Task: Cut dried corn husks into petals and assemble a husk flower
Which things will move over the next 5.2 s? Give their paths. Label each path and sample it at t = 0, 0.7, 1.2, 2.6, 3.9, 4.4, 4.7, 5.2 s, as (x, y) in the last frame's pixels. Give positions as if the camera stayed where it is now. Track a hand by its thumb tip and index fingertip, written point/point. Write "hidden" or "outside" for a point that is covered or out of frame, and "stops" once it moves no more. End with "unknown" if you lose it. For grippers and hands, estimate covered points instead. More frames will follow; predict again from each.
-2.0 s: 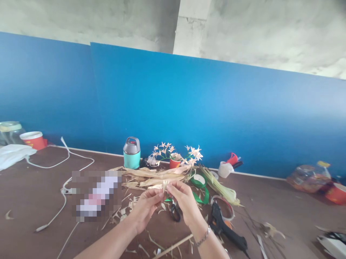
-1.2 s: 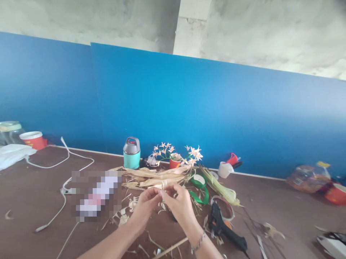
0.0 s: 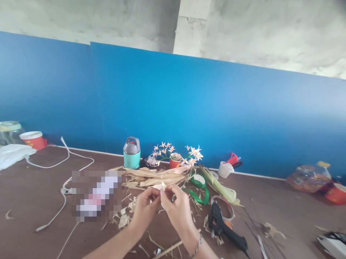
black hot glue gun: (222, 225) (222, 225) (222, 225) (222, 221) (177, 207) stops
left hand: (162, 195)/(162, 199) (162, 195)/(162, 198) (160, 188)/(157, 191) (162, 191)/(162, 195) (165, 192)/(165, 202) stops
right hand: (164, 192)/(163, 196) (164, 192)/(163, 196) (167, 187)/(162, 188) (234, 232)/(227, 217) (177, 210)/(177, 213) stops

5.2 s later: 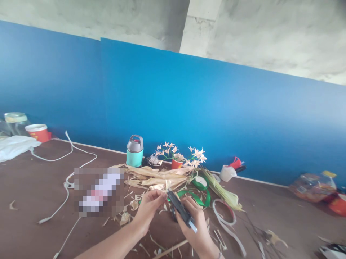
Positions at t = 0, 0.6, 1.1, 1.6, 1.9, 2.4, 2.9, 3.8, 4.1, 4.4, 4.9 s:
small corn husk flower: (168, 186) (168, 186) (168, 187) (167, 186) (167, 186) (165, 184) (161, 180) (166, 187) (168, 190) stops
black hot glue gun: (181, 209) (181, 209) (181, 209) (182, 209) (184, 206) (219, 211) (228, 227) stops
left hand: (168, 194)/(166, 202) (169, 194)/(166, 202) (169, 194)/(166, 201) (168, 194)/(166, 201) (169, 194)/(166, 201) (167, 192)/(164, 200) (162, 188)/(161, 194) (168, 194)/(165, 203) (169, 197)/(166, 205) stops
right hand: (180, 211)/(179, 214) (180, 212)/(179, 214) (181, 212)/(179, 214) (181, 212)/(178, 212) (178, 207)/(180, 211) (221, 217)/(218, 206) (199, 213)/(193, 213) (172, 191)/(173, 196) stops

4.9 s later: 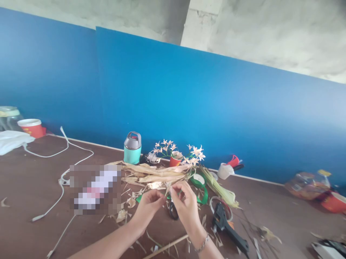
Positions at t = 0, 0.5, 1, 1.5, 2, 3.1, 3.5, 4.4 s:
black hot glue gun: (225, 225) (225, 225) (225, 225) (225, 225) (230, 216) (175, 210) stops
right hand: (172, 189)/(172, 192) (173, 189)/(171, 192) (173, 191)/(171, 190) (210, 200)/(207, 193) (236, 223)/(232, 211) (181, 213)/(179, 211) stops

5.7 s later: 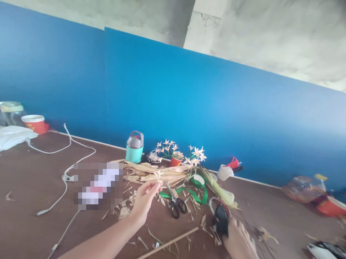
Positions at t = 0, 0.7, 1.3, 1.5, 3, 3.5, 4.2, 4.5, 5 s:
small corn husk flower: (159, 176) (157, 176) (161, 180) (163, 182) (164, 184) stops
left hand: (161, 184)/(161, 191) (159, 182)/(159, 188) (162, 185)/(161, 193) (164, 187)/(161, 196) (164, 191)/(163, 199) (166, 193)/(163, 201) (167, 193)/(164, 201) (166, 190)/(165, 197) (161, 188)/(162, 193)
right hand: (231, 235)/(228, 227) (169, 200)/(162, 194) (172, 187)/(168, 188) (170, 184)/(168, 184) (172, 187)/(166, 190) (171, 186)/(165, 186) (172, 186)/(164, 185) (172, 185)/(168, 178) (165, 189)/(163, 185)

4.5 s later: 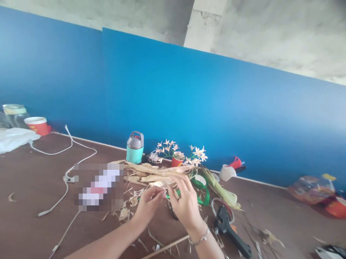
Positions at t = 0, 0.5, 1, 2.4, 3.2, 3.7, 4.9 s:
left hand: (166, 191)/(165, 198) (161, 189)/(162, 194) (161, 190)/(164, 193) (162, 188)/(161, 185) (158, 186)/(161, 189) (158, 188)/(156, 187) (160, 192)/(161, 191)
right hand: (173, 186)/(168, 179) (166, 191)/(163, 186) (165, 191)/(164, 191) (162, 191)/(162, 192) (166, 188)/(166, 188) (163, 191)/(163, 193) (161, 194)/(162, 198)

